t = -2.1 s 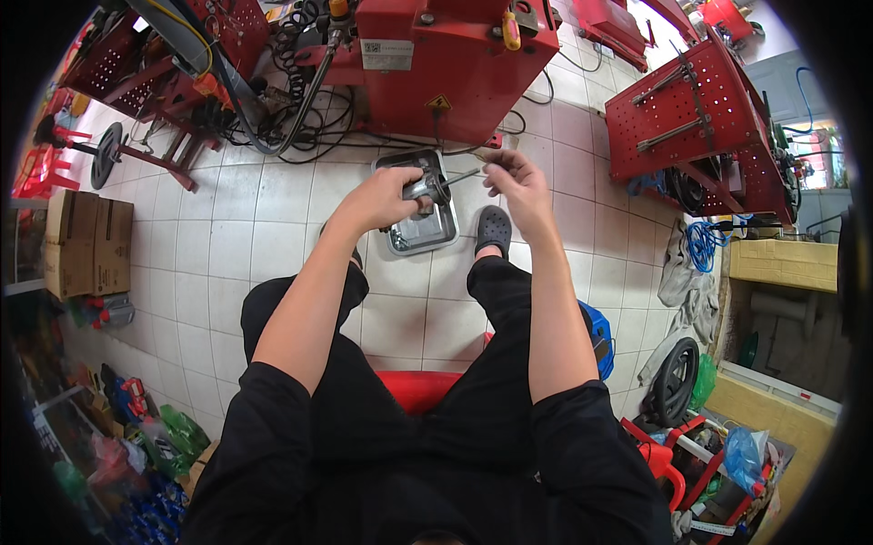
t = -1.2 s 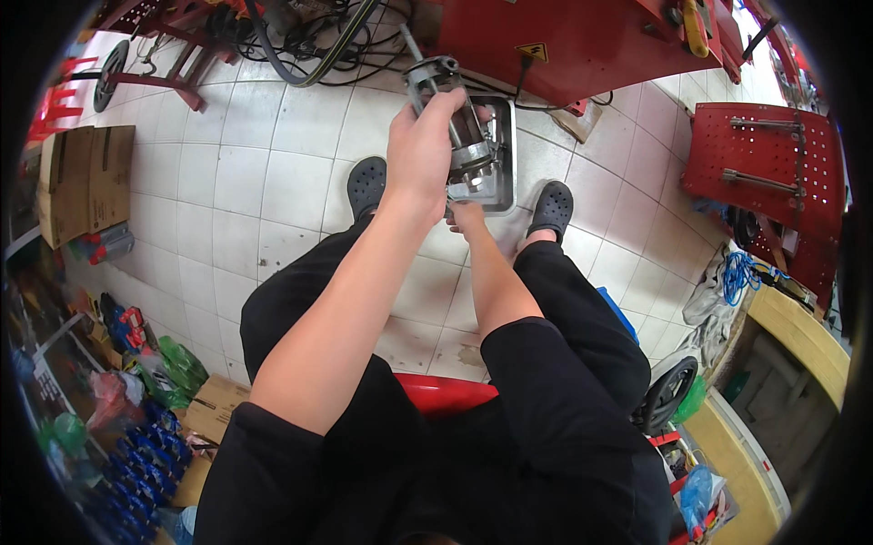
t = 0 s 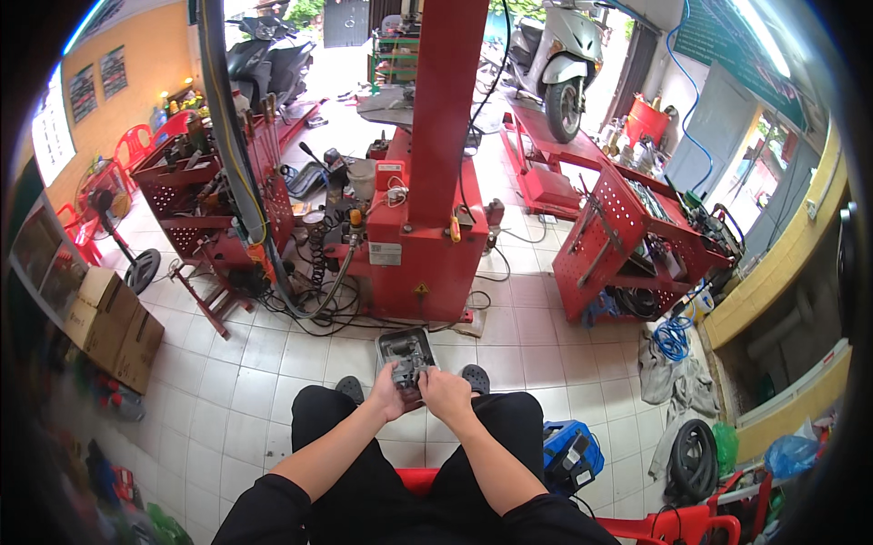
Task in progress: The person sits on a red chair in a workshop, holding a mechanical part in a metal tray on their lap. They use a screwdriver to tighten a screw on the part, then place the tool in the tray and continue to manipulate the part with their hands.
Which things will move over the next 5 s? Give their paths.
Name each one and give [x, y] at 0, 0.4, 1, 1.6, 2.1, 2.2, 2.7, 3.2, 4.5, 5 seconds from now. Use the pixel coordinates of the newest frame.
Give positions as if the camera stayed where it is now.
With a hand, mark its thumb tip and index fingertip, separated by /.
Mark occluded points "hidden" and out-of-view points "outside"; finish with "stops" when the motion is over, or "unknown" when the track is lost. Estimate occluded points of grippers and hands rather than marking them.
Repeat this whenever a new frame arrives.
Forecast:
left hand: [399, 362]/[421, 373] [417, 399]/[413, 369] [427, 396]/[414, 362] [420, 391]/[413, 363] [430, 399]/[425, 364] [429, 399]/[425, 366] [397, 364]/[391, 348] [432, 401]/[426, 364] [416, 383]/[420, 374] [413, 367]/[411, 357]
right hand: [422, 375]/[433, 381] [419, 380]/[430, 386] [422, 375]/[433, 383] [425, 375]/[438, 382] [421, 379]/[432, 383] [422, 380]/[432, 384] [427, 377]/[440, 379] [424, 378]/[436, 379] [419, 377]/[429, 374] [420, 375]/[421, 358]

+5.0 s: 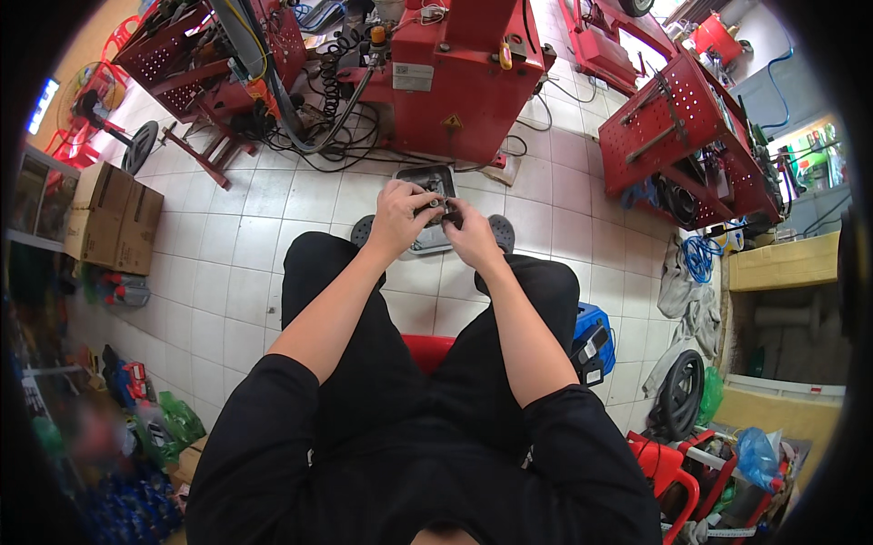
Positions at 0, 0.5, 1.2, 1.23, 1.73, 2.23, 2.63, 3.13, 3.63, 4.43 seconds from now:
metal puller tool with threaded center bolt: [443, 211] [425, 209] [438, 210] [438, 210] [438, 211] stops
right hand: [446, 221]/[448, 200] [428, 250]/[438, 257] [435, 229]/[458, 186] [435, 230]/[458, 187] [434, 232]/[450, 196] [434, 240]/[448, 220] [438, 226]/[453, 194] [440, 228]/[449, 205] [435, 237]/[453, 234] [435, 233]/[452, 208]

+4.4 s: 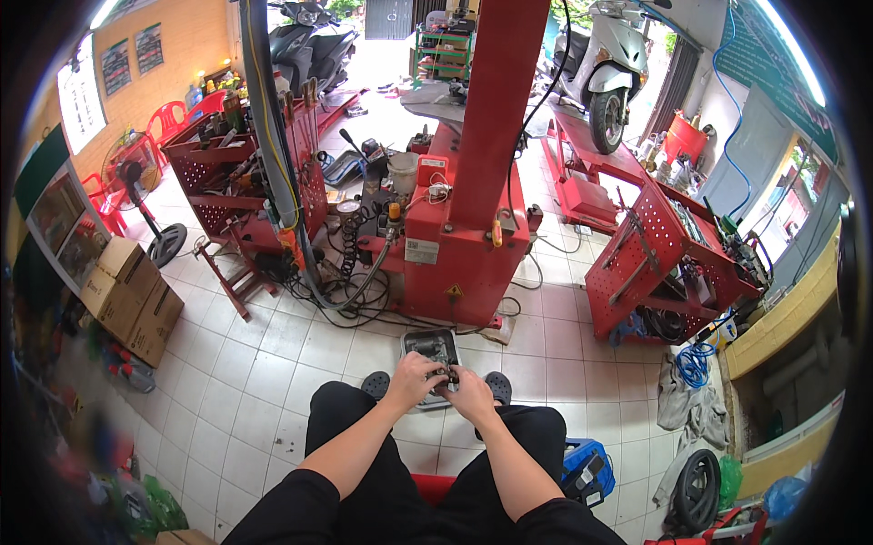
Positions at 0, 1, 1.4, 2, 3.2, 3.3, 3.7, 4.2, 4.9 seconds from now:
metal puller tool with threaded center bolt: [445, 377] [449, 373] [445, 375] [443, 386] [453, 452] [456, 450] [475, 454] [487, 506] [505, 500]
left hand: [444, 380]/[441, 368] [441, 374]/[437, 365] [443, 375]/[441, 363] [433, 354]/[441, 350] [443, 419]/[446, 397] [416, 416]/[443, 394] [413, 418]/[427, 403] [449, 528]/[512, 451] [513, 507]/[525, 459]
right hand: [440, 390]/[454, 369] [438, 391]/[459, 370] [430, 398]/[452, 351] [428, 390]/[440, 370] [433, 467]/[449, 430] [438, 463]/[457, 426] [452, 460]/[468, 428] [472, 518]/[490, 484] outside

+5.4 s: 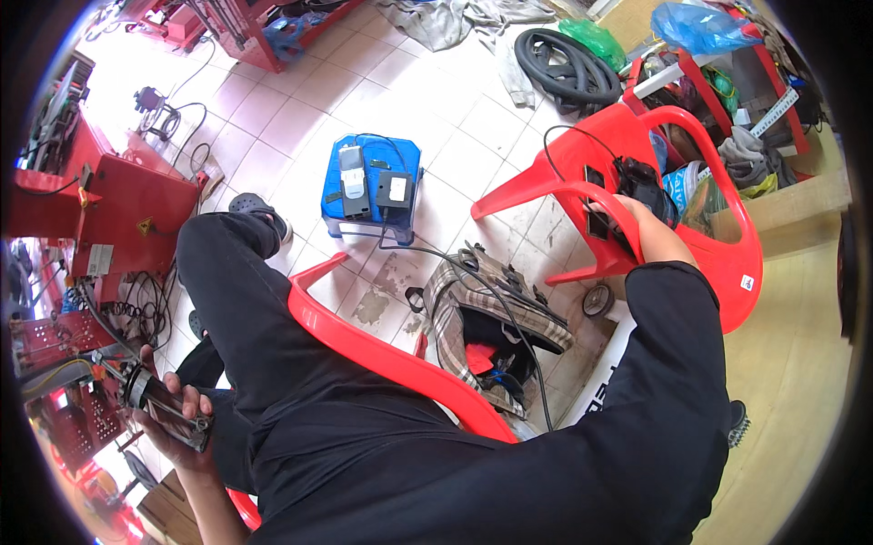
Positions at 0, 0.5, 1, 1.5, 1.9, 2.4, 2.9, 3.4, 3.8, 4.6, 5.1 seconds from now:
metal puller tool with threaded center bolt: [158, 399] [158, 410] [167, 408] [177, 406] [162, 407] [121, 355] [156, 314] [152, 306] stops
black smartphone: [596, 195] [596, 175] [598, 177] hidden hidden hidden hidden hidden hidden hidden hidden
right hand: [591, 209]/[612, 198] [592, 196]/[622, 175] [592, 197]/[620, 179] [590, 194]/[607, 184] [630, 116]/[633, 117] [106, 358]/[92, 349] [134, 306]/[148, 289] [132, 299]/[137, 290] [133, 297]/[139, 285] [132, 294]/[138, 288] [133, 295]/[145, 282]

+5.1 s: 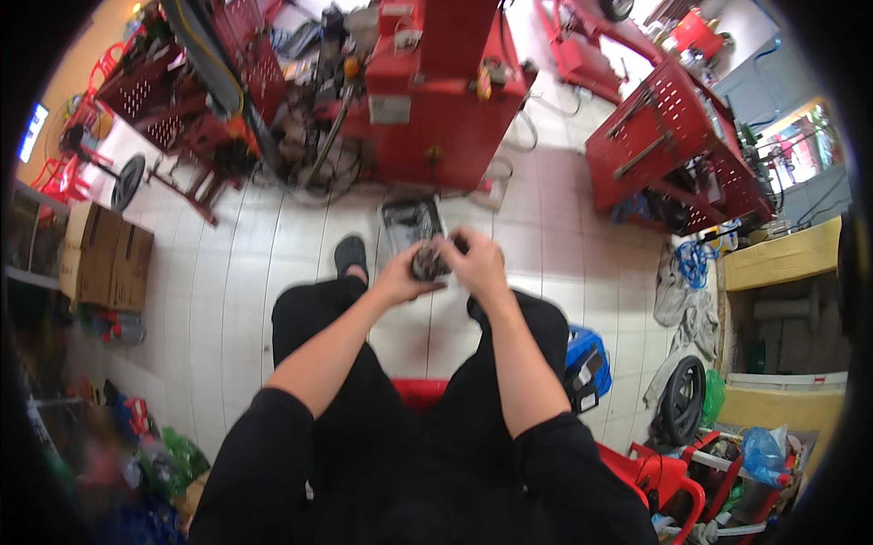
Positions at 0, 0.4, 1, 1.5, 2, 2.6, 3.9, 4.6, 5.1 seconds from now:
metal puller tool with threaded center bolt: [430, 262] [428, 266] [417, 264] [423, 267] [434, 247] [447, 252] [420, 260] [456, 241] [415, 266]
left hand: [444, 287]/[436, 248] [441, 287]/[433, 255] [439, 286]/[429, 254] [441, 291]/[432, 247] [431, 269]/[421, 226] [395, 257]/[377, 266] [431, 280]/[429, 225] [420, 273]/[397, 257] [432, 286]/[429, 240]
right hand: [439, 241]/[452, 246] [436, 240]/[455, 252] [428, 244]/[440, 249] [432, 242]/[442, 246] [445, 235]/[459, 242] [454, 233]/[471, 243] [427, 253]/[444, 257] [465, 228]/[479, 237] [421, 254]/[435, 257]

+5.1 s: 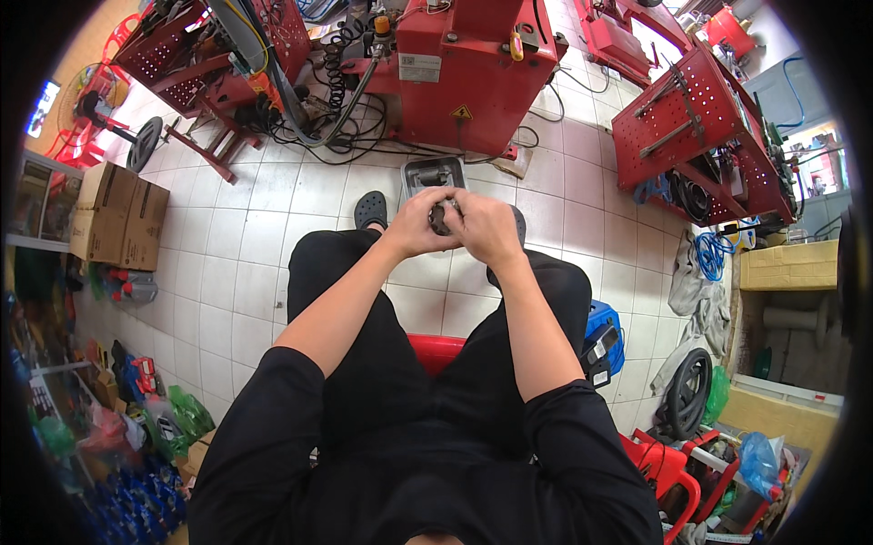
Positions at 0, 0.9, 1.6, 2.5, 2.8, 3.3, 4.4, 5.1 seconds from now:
metal puller tool with threaded center bolt: [443, 218] [454, 211] [461, 215] [454, 213] [456, 197] [460, 211] [459, 211] [452, 208]
left hand: [459, 241]/[459, 194] [467, 229]/[455, 175] [485, 243]/[464, 171] [471, 234]/[462, 180] [378, 156]/[359, 141] [476, 236]/[467, 187] [475, 234]/[468, 182] [454, 209]/[461, 188]
right hand: [451, 206]/[464, 211] [467, 199]/[478, 209] [465, 201]/[479, 211] [457, 206]/[470, 215] [466, 198]/[480, 210] stops

